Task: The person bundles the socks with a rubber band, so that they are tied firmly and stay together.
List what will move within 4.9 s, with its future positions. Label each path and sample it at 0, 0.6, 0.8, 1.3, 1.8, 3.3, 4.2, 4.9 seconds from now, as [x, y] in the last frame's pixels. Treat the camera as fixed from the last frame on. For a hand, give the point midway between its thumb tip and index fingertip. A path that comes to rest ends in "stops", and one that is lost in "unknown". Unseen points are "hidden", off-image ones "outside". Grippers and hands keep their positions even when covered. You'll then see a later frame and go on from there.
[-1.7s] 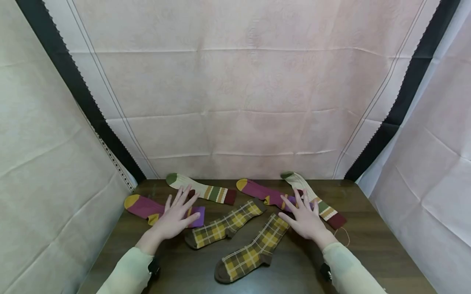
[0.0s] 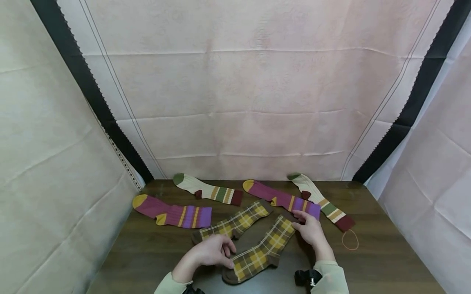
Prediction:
left hand: [232, 259] [230, 263] [229, 260] [229, 253] [227, 249] [217, 240] stops
right hand: [291, 217] [290, 219] [291, 220] [293, 222] [299, 228] [301, 250] [304, 250] [305, 248]

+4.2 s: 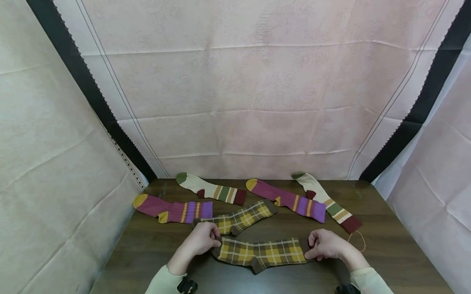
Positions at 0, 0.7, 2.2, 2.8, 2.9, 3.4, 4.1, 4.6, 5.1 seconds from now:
left hand: [218, 241] [217, 242] [194, 223] [194, 223] [194, 224] [194, 227] [192, 231] [192, 230] [190, 226]
right hand: [308, 252] [309, 250] [283, 222] [272, 209] [271, 208] [268, 210] stops

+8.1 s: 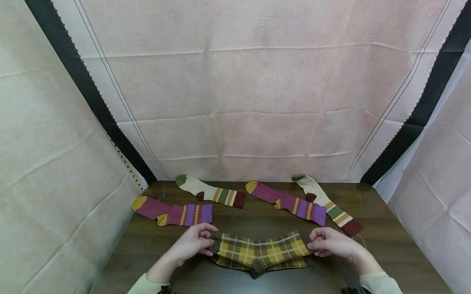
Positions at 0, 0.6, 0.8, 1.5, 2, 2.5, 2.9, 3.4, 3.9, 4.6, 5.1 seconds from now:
left hand: [214, 236] [215, 245] [214, 246] [211, 247] [211, 249] [210, 247] [210, 241] [210, 241] [205, 237] [192, 220] [196, 218]
right hand: [308, 244] [307, 255] [309, 257] [308, 255] [305, 250] [303, 246] [301, 241] [301, 241] [296, 229] [245, 219] [231, 221]

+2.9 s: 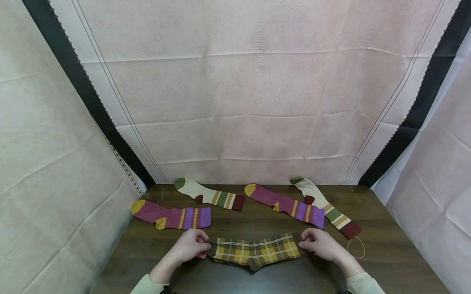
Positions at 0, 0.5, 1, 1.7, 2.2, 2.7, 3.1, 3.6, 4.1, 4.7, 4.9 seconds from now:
purple sock with yellow stripes: [170, 217] [170, 217] [170, 217] [170, 217] [169, 216] [173, 217] [181, 219] [195, 221] [205, 222] stops
left hand: [208, 244] [209, 244] [204, 240] [191, 223] [195, 221] [198, 223] [206, 223] [224, 224] [233, 225] [231, 221] [227, 220]
right hand: [300, 244] [299, 244] [295, 231] [244, 221] [230, 223] [220, 221] [231, 216] [246, 218] [247, 219] [242, 221] [242, 223]

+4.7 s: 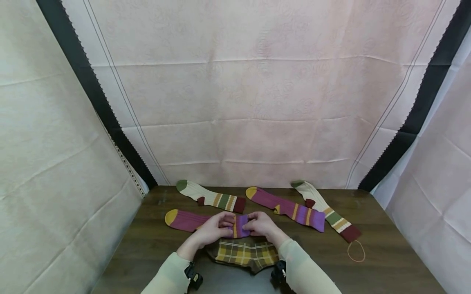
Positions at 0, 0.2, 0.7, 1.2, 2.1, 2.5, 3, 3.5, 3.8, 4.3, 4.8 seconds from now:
purple sock with yellow stripes: [207, 223] [206, 223] [209, 226] [209, 226] [209, 225] [209, 225] [209, 225] [211, 224] [216, 222] [227, 217] [242, 226]
left hand: [232, 223] [229, 221] [190, 212] [169, 213] [167, 216] [167, 217] [167, 215] [169, 213] [173, 209] [180, 204] [193, 215]
right hand: [243, 223] [243, 225] [242, 226] [241, 226] [241, 226] [241, 225] [242, 225] [244, 219] [250, 214] [267, 209] [284, 215]

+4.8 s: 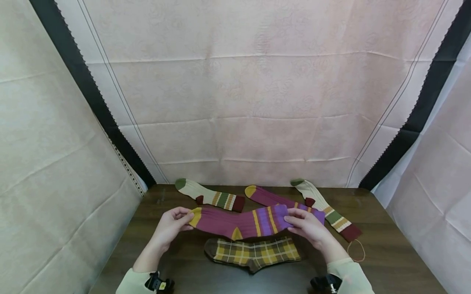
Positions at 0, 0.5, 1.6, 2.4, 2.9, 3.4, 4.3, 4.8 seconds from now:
purple sock with yellow stripes: [241, 225] [253, 244] [257, 254] stops
left hand: [191, 214] [204, 231] [206, 243] [206, 242] [205, 242] [205, 242] [200, 232] [204, 227]
right hand: [284, 215] [300, 228] [297, 244] [299, 245] [299, 245] [299, 244] [268, 204] [269, 208]

